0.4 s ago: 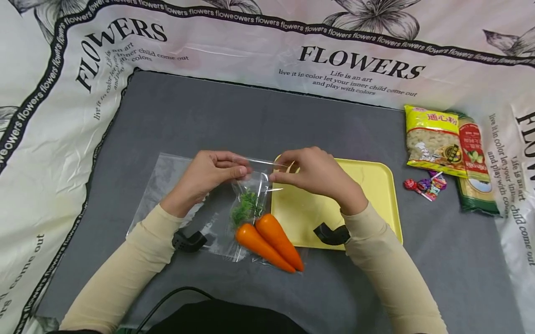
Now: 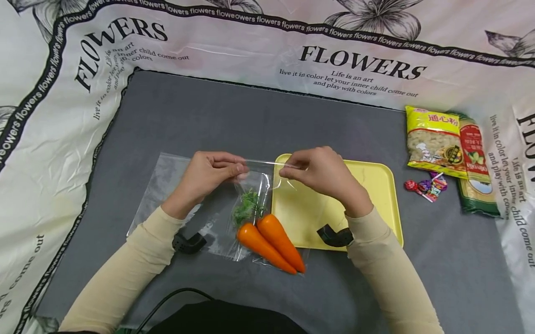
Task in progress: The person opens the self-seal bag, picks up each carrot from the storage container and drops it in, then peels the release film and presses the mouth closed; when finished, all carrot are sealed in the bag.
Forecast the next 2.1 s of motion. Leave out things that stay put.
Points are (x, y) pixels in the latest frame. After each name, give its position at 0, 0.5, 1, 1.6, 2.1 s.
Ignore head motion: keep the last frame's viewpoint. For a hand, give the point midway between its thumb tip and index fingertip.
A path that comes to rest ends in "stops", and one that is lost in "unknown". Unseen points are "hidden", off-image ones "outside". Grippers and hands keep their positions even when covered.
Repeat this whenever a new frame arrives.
clear self-seal bag with two carrots: (272, 214) (271, 212) (275, 211) (285, 203) (302, 184)
left hand: (248, 166) (239, 163) (239, 188) (244, 215) (246, 228)
right hand: (290, 174) (308, 200) (313, 199) (323, 197) (342, 178)

